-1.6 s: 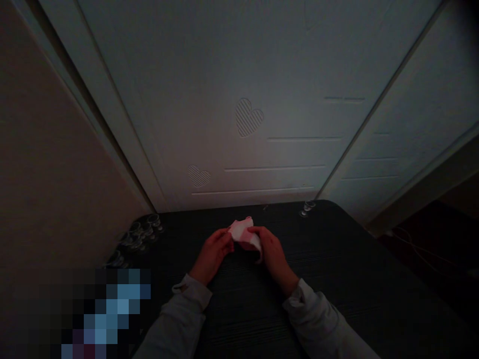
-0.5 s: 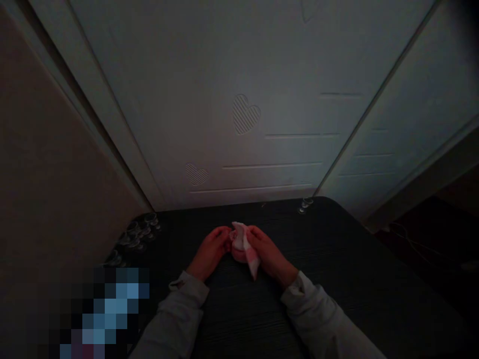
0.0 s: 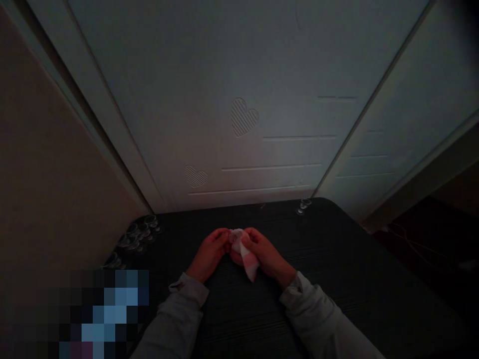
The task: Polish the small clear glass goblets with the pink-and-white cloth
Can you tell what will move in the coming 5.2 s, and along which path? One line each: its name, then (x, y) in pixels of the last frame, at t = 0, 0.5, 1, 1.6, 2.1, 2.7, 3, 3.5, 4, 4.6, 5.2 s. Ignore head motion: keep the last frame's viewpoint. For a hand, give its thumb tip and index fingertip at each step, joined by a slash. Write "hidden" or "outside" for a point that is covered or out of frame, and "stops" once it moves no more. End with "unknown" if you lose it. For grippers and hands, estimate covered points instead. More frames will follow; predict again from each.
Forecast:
pink-and-white cloth: (244, 251) (247, 249) (245, 254) (244, 249) (242, 239) (245, 235) (245, 234) (246, 237) (246, 237) (246, 239) (243, 246)
left hand: (230, 233)/(230, 233) (231, 235)/(231, 232) (233, 238)/(233, 233) (234, 238)/(233, 231) (236, 241)/(232, 231) (239, 242)/(234, 237) (238, 242)/(233, 235) (239, 245)/(234, 237) (240, 246)/(234, 240) (235, 241)/(231, 231) (229, 232)/(228, 229)
right hand: (241, 237)/(242, 239) (249, 229)/(246, 235) (239, 240)/(241, 238) (238, 246)/(240, 238) (246, 240)/(243, 231) (248, 233)/(245, 228) (247, 232)/(243, 227) (247, 231)/(247, 230) (248, 229)/(250, 237) (252, 226)/(249, 234) (244, 233)/(242, 236)

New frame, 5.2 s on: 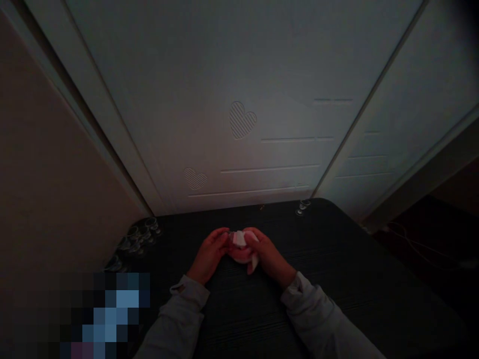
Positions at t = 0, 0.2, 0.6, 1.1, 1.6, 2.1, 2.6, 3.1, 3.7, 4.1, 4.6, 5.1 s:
pink-and-white cloth: (243, 247) (243, 249) (244, 248) (243, 248) (239, 249) (239, 250) (238, 251) (235, 253) (235, 257) stops
small clear glass goblet: (233, 238) (232, 240) (235, 239) (231, 236) (232, 237) (233, 235) (236, 232) (231, 229) (230, 227) (232, 229) (230, 228) (234, 230)
left hand: (229, 233)/(228, 230) (229, 233)/(229, 230) (230, 235)/(229, 234) (230, 237)/(227, 224) (230, 237)/(227, 229) (234, 239)/(231, 229) (236, 243)/(235, 237) (232, 237)/(233, 236) (231, 235)/(231, 238) (233, 237)/(233, 238) (235, 239)/(234, 239) (236, 243)/(234, 240)
right hand: (244, 234)/(242, 237) (243, 237)/(243, 238) (246, 230)/(242, 238) (245, 233)/(243, 234) (241, 241)/(241, 237) (243, 239)/(239, 240) (241, 238)/(235, 241) (239, 244)/(233, 240) (239, 243)/(233, 241) (237, 246)/(234, 243) (242, 244)/(234, 241) (238, 241)/(237, 241)

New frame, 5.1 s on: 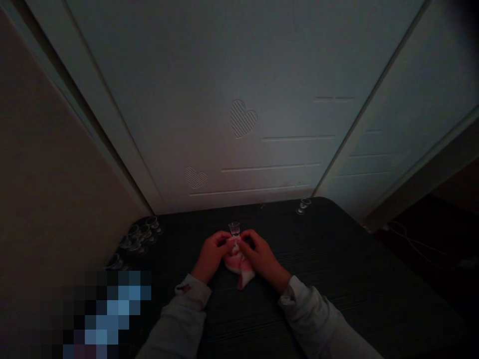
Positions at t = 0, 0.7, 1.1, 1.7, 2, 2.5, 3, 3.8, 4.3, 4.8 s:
pink-and-white cloth: (237, 259) (239, 258) (238, 258) (237, 257) (238, 253) (239, 252) (243, 242) (244, 246) stops
left hand: (236, 243)/(235, 240) (237, 243)/(238, 236) (237, 241)/(238, 237) (232, 238)/(232, 236) (225, 231)/(227, 225) (228, 234)/(229, 229) (232, 239)/(227, 231) (234, 239)/(229, 234) stops
right hand: (239, 241)/(237, 241) (241, 240)/(237, 238) (240, 241)/(238, 241) (237, 247)/(237, 240) (243, 242)/(241, 238) (243, 241)/(241, 238) (248, 235)/(246, 227) (247, 232)/(252, 240) (245, 232)/(240, 231) (244, 233)/(240, 235)

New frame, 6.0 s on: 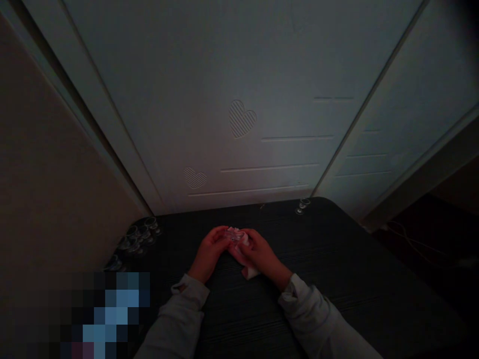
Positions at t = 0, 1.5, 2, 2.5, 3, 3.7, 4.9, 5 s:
pink-and-white cloth: (240, 250) (241, 250) (240, 250) (238, 245) (235, 245) (257, 244) stops
small clear glass goblet: (233, 236) (231, 235) (229, 235) (228, 234) (231, 232) (264, 218) (266, 214) (267, 214)
left hand: (231, 238)/(228, 228) (230, 233)/(229, 229) (229, 232)/(227, 230) (228, 230)/(226, 230) (229, 227)/(228, 229) (269, 218)/(266, 208) (269, 216)/(264, 214) (269, 217)/(265, 213)
right hand: (240, 245)/(237, 235) (236, 243)/(238, 240) (235, 243)/(238, 244) (234, 243)/(236, 244) (231, 250)/(235, 244) (267, 235)/(266, 225) (262, 227)/(261, 225) (262, 229)/(261, 225)

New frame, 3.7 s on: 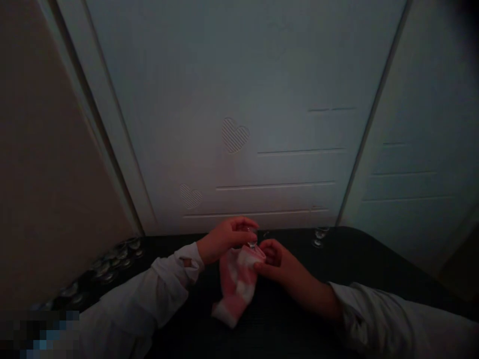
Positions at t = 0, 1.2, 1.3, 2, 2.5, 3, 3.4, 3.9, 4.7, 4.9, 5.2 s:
pink-and-white cloth: (238, 281) (245, 283) (245, 284) (250, 272) (255, 266) (258, 269) (261, 267) (256, 269) (250, 268) (250, 270) (252, 276)
small clear glass goblet: (252, 242) (258, 238) (259, 239) hidden hidden hidden hidden hidden hidden hidden (254, 258)
left hand: (257, 241)/(257, 229) (261, 241)/(257, 238) (261, 242)/(258, 237) (260, 241)/(257, 242) (253, 243)/(251, 242) (253, 250)/(249, 252) (261, 257)/(258, 257) (262, 276)/(269, 258) (245, 270)/(255, 255) (250, 274)/(259, 261) (249, 271)/(260, 263)
right hand: (251, 267)/(257, 254) (253, 257)/(254, 256) (254, 260)/(254, 256) (259, 245)/(264, 255) (268, 239)/(269, 249) (272, 242)/(274, 252) (272, 243)/(274, 253) (262, 266)/(268, 260) (245, 266)/(249, 245) (243, 272)/(235, 252) (244, 274)/(235, 261)

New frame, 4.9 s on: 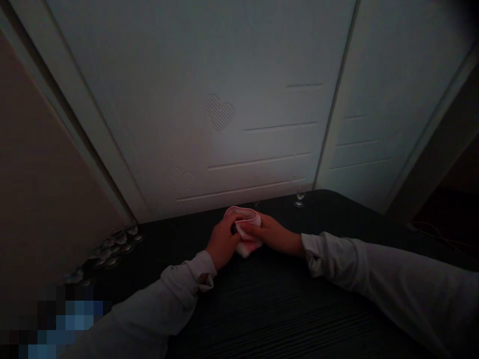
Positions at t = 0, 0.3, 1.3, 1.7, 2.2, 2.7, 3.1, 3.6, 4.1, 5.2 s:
small clear glass goblet: hidden (248, 219) (249, 228) (260, 240) (264, 251) (256, 241) (249, 234) (243, 227) (247, 235) (236, 220)
left hand: (245, 232)/(252, 221) (244, 230)/(253, 222) (254, 232)/(253, 223) (261, 248)/(264, 233) (269, 259)/(269, 248) (274, 263)/(274, 255) (264, 247)/(269, 239) (248, 228)/(248, 220) (255, 236)/(258, 227) (243, 219)/(241, 214)
right hand: (241, 228)/(231, 217) (241, 230)/(232, 224) (246, 237)/(241, 239) (243, 246)/(239, 247) (246, 256)/(239, 251) (247, 253)/(234, 236) (245, 239)/(242, 238) (249, 220)/(238, 220) (251, 224)/(243, 231) (245, 228)/(239, 222)

